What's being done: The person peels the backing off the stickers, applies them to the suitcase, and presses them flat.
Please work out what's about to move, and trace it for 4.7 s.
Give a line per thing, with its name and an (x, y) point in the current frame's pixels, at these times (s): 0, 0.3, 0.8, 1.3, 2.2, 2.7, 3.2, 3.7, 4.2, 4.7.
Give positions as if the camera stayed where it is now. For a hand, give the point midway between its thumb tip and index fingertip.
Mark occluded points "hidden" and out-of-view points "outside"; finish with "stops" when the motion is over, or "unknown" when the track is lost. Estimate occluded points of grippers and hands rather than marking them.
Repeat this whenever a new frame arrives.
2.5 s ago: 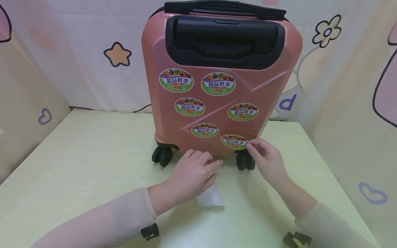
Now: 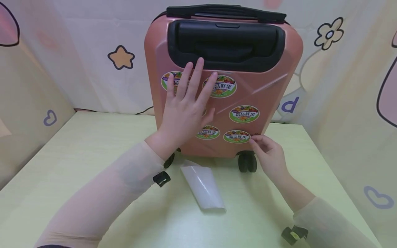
left hand: (217, 95) (218, 82) (219, 82) unknown
right hand: (248, 139) (249, 140) (249, 143) (224, 152) (238, 145) (222, 148) (233, 146) (228, 151) (234, 148) (238, 148)

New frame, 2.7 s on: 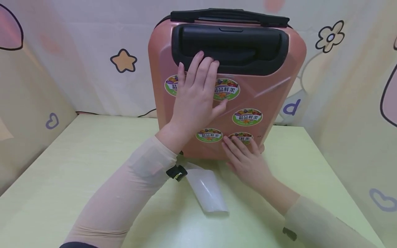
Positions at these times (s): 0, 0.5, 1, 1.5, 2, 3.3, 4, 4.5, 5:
right hand: (225, 151) (236, 148) (231, 154) (236, 150) (241, 150) (230, 155) (251, 151) (234, 153) (246, 151)

